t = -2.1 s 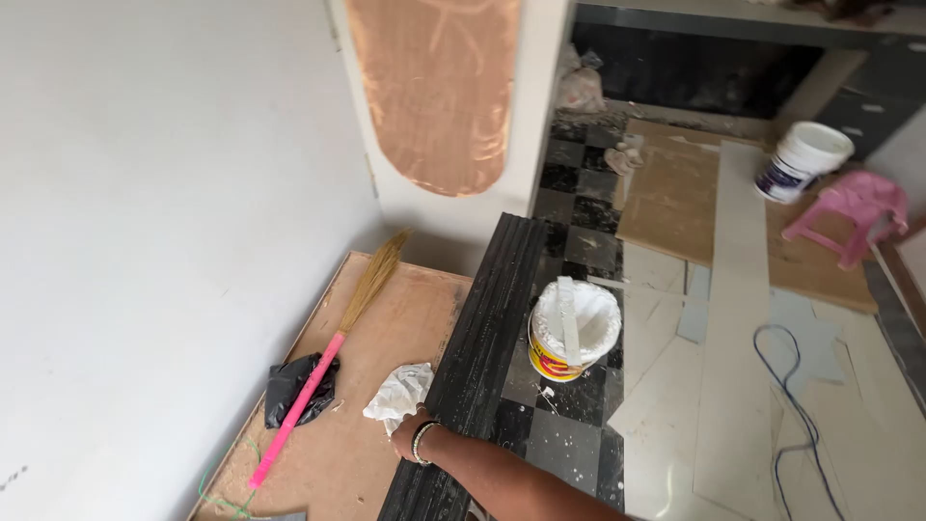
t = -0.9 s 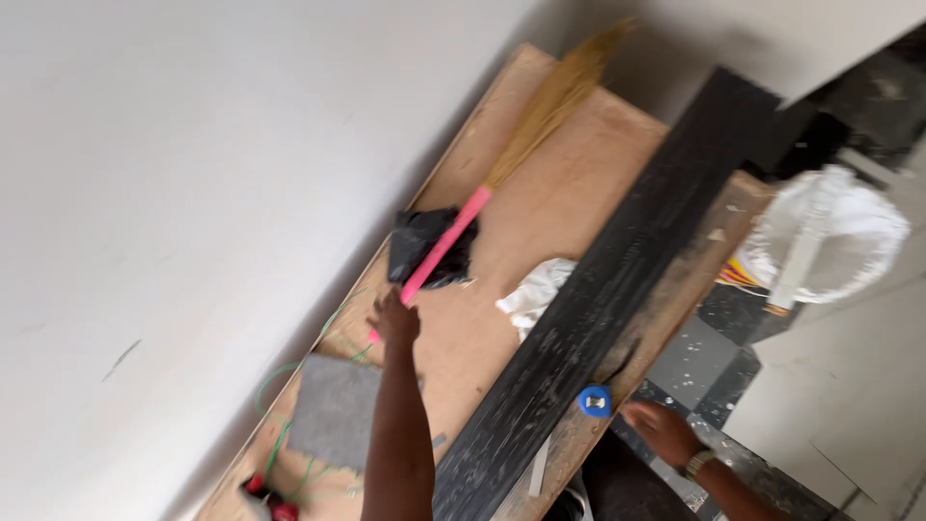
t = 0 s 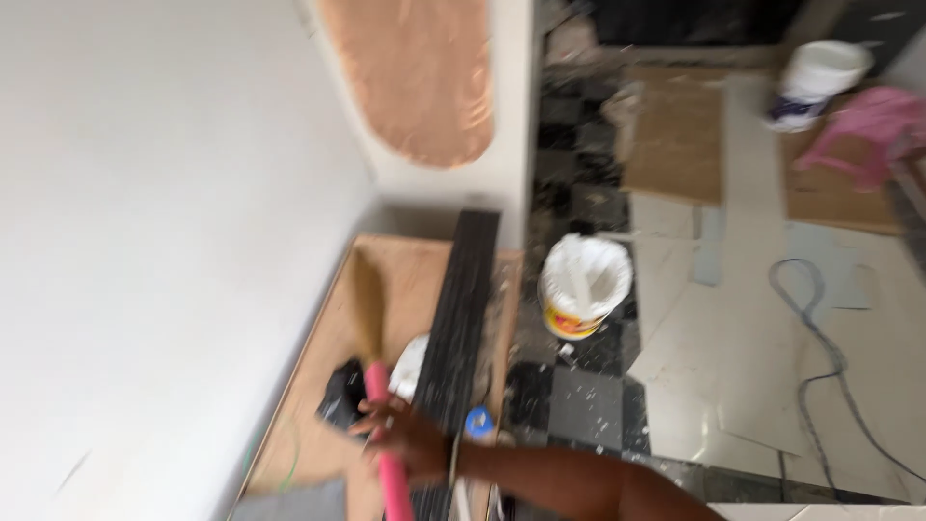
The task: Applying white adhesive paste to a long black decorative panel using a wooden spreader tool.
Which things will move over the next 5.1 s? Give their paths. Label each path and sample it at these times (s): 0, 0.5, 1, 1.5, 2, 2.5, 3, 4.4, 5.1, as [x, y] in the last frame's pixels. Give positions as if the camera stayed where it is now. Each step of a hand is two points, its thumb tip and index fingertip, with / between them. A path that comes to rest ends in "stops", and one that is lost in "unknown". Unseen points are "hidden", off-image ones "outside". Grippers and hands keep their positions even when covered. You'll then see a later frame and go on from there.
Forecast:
grass broom with pink handle: [376, 379] [524, 317] [521, 182] [511, 151] [533, 176] [534, 192] [509, 203] [516, 160] [415, 292]
right hand: [381, 470]/[368, 453] [557, 229]/[550, 236] [528, 138]/[531, 141] [519, 117]/[524, 121] [557, 118]/[555, 124] [548, 114]/[548, 120] [523, 137]/[523, 149] [491, 145]/[495, 147] [397, 251]/[400, 252]

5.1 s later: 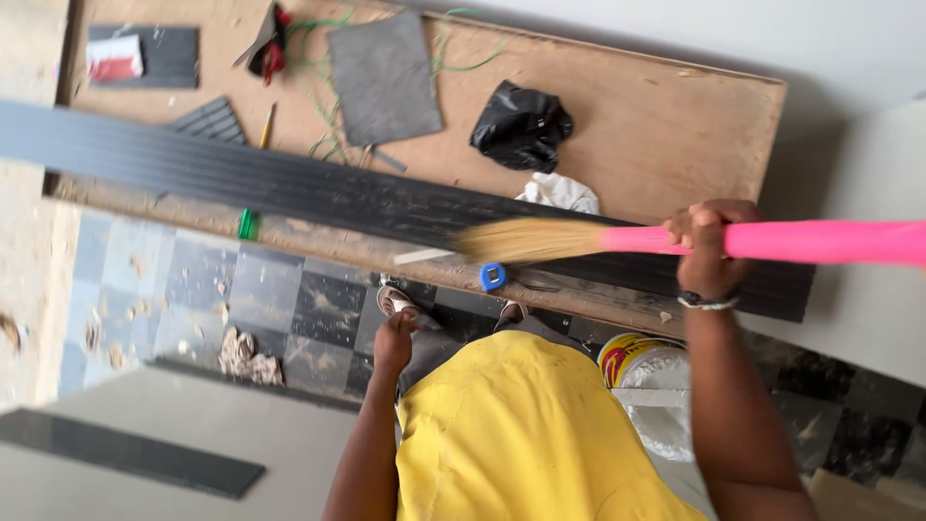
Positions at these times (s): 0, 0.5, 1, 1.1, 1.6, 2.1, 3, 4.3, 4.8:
grass broom with pink handle: [634, 239] [468, 191] [408, 166] [455, 171] [230, 156] [147, 109] [14, 59] outside outside
left hand: [406, 315]/[413, 315] [339, 373]/[344, 371] [283, 377]/[281, 383] [279, 370]/[276, 380] [226, 323]/[254, 336] [163, 336]/[172, 340] unknown
right hand: [710, 214]/[709, 217] [483, 136]/[500, 137] [429, 91]/[443, 102] [448, 118]/[460, 124] [230, 104]/[242, 95] [123, 69]/[122, 60] outside outside outside

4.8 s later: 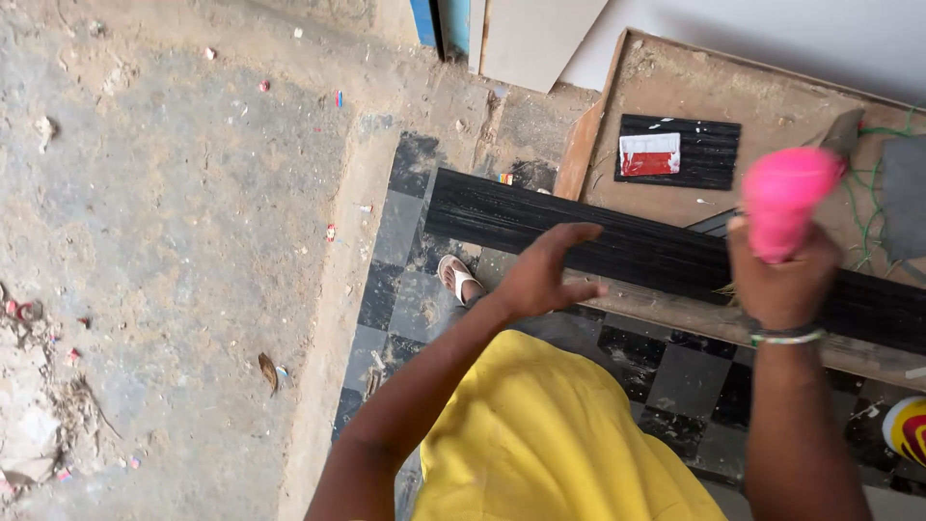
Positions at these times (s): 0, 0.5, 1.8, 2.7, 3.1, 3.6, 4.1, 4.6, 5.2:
grass broom with pink handle: [777, 232] [554, 206] [762, 245] outside outside outside outside outside outside
left hand: [602, 290]/[593, 233] [562, 225]/[549, 207] [766, 250]/[769, 220] outside outside outside outside outside outside
right hand: [729, 221]/[742, 222] [708, 283]/[718, 245] [599, 429]/[593, 414] outside/[629, 507] outside outside outside outside outside

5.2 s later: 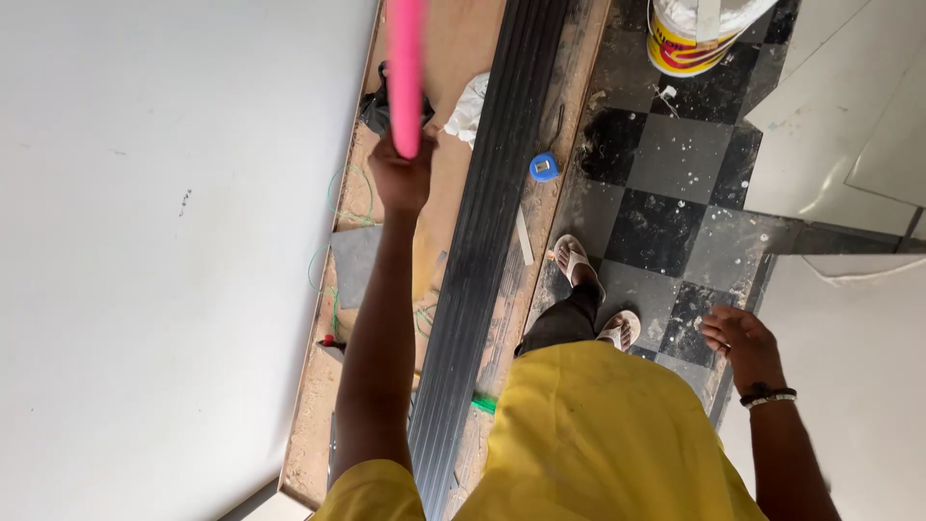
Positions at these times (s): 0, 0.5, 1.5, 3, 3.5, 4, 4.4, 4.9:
grass broom with pink handle: [407, 152] [421, 180] [452, 8] outside outside outside outside [272, 33]
left hand: [444, 151]/[432, 162] [420, 65]/[414, 85] outside outside outside outside outside outside
right hand: [728, 318]/[720, 312] [739, 218]/[733, 219] [768, 138]/[759, 144] outside outside outside outside outside

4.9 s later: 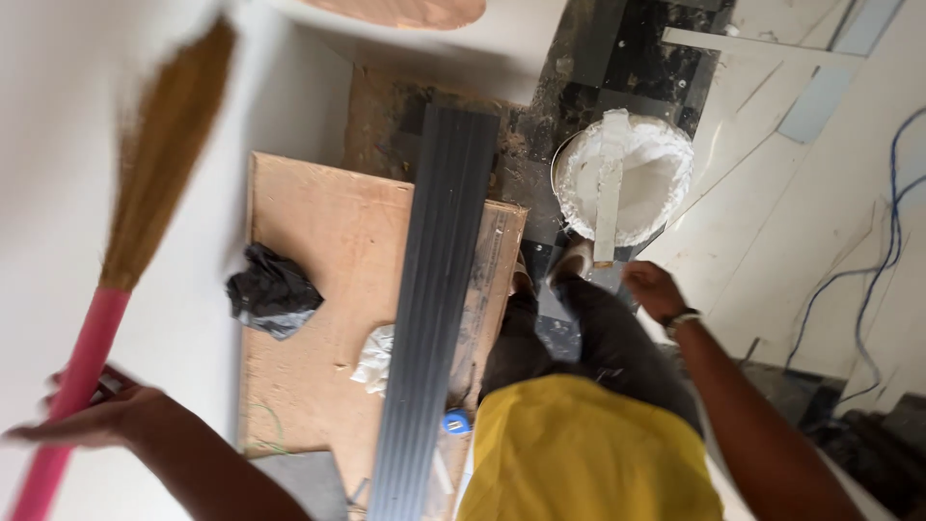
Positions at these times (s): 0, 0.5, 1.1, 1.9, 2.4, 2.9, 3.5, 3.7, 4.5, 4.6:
grass broom with pink handle: [106, 311] [236, 314] stops
paste-coated wooden spreader: [611, 188] [611, 188] [611, 188] [611, 188] [611, 188] [611, 188] [621, 176] [652, 196] [628, 193] [636, 193]
left hand: [18, 441]/[60, 388] [369, 342]/[374, 342] [468, 394]/[473, 391] [521, 180]/[519, 180] [517, 165]/[515, 173] [522, 167]/[517, 178] [523, 163]/[522, 173] [526, 164]/[522, 178] [610, 286]/[616, 287] [615, 290]/[622, 290]
right hand: [624, 276]/[625, 269] [576, 191]/[584, 182] [588, 175]/[581, 174] [590, 170]/[584, 166] [616, 94]/[624, 70] [669, 199]/[665, 191] [609, 260]/[630, 256] [669, 291]/[678, 288] [631, 211]/[647, 188] [651, 226]/[673, 205]

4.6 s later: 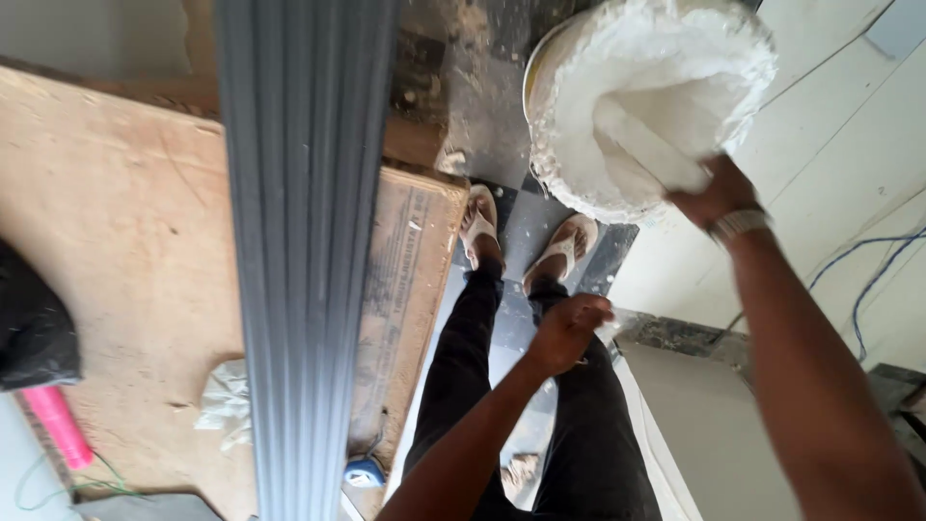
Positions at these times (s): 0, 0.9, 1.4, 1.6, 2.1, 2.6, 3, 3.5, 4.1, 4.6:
paste-coated wooden spreader: [654, 149] [738, 308] [743, 361] [749, 351] [727, 362] [468, 181] [440, 226] [369, 416] [361, 506] outside
left hand: [599, 313]/[608, 309] [637, 364]/[616, 333] [629, 391]/[614, 360] [631, 385]/[619, 353] [646, 381]/[619, 342] [602, 376]/[546, 309] [537, 408]/[509, 370] [487, 466]/[469, 432] [446, 513]/[434, 487] outside
right hand: [666, 203]/[705, 170] [660, 364]/[649, 333] [637, 353]/[624, 323] [645, 363]/[642, 321] [668, 376]/[641, 313] [559, 253]/[529, 235] [539, 288]/[518, 270] [470, 446]/[467, 400] [446, 502]/[438, 503] outside/[433, 513]

